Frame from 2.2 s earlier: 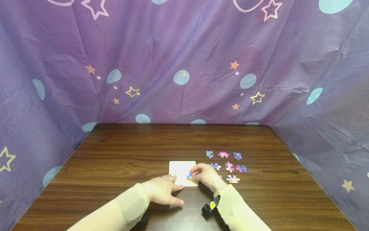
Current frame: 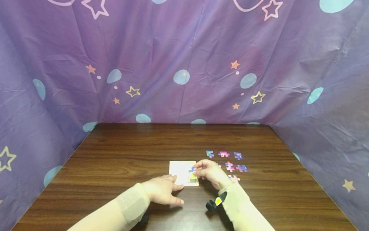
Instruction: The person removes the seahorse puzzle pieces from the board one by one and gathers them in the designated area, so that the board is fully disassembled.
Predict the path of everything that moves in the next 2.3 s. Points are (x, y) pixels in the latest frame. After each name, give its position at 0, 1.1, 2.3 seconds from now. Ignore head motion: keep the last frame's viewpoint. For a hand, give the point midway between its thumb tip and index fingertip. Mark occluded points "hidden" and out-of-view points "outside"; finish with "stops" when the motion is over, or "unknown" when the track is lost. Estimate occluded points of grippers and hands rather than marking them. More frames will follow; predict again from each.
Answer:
blue and yellow puzzle piece: (193, 174) (218, 170) (249, 177)
right hand: (198, 169) (222, 166) (251, 173)

